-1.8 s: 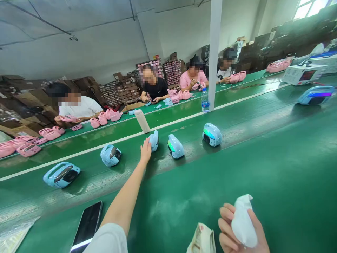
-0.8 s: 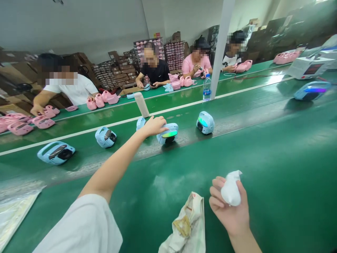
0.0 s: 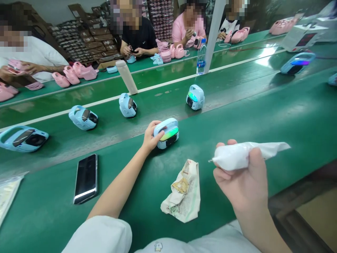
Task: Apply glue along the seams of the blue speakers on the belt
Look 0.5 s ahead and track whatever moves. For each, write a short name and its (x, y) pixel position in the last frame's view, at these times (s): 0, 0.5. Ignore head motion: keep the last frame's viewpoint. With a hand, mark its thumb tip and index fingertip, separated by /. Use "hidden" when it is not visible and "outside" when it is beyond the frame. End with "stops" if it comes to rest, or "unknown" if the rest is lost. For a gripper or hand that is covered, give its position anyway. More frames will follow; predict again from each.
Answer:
white glue tube: (247, 154) (285, 187)
blue speaker with handle: (166, 134) (167, 153)
left hand: (165, 132)/(166, 130) (147, 136)/(163, 136)
right hand: (255, 148)/(232, 145) outside/(292, 167)

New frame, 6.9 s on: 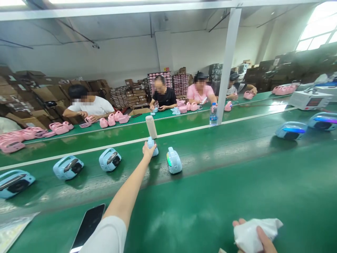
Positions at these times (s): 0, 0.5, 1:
white glue tube: hidden (257, 233) outside
blue speaker with handle: (174, 161) (170, 162) (173, 219)

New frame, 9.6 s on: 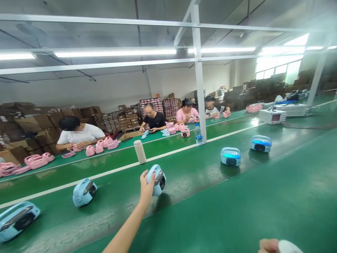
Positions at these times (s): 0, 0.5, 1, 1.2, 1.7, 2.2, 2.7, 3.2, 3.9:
white glue tube: hidden hidden outside (266, 249) outside outside hidden outside outside
blue speaker with handle: (156, 181) (152, 174) (149, 179) stops
left hand: (153, 173)/(153, 172) (153, 174)/(148, 170) (164, 227)/(165, 217) outside outside outside outside outside outside

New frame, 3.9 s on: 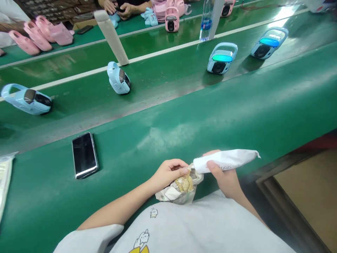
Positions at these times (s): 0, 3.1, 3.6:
blue speaker with handle: (222, 59) (192, 70) (186, 76)
stained wiping cloth: (181, 188) (182, 151) hidden
left hand: (191, 172)/(189, 171) (194, 60)/(194, 55) (195, 60)/(193, 59)

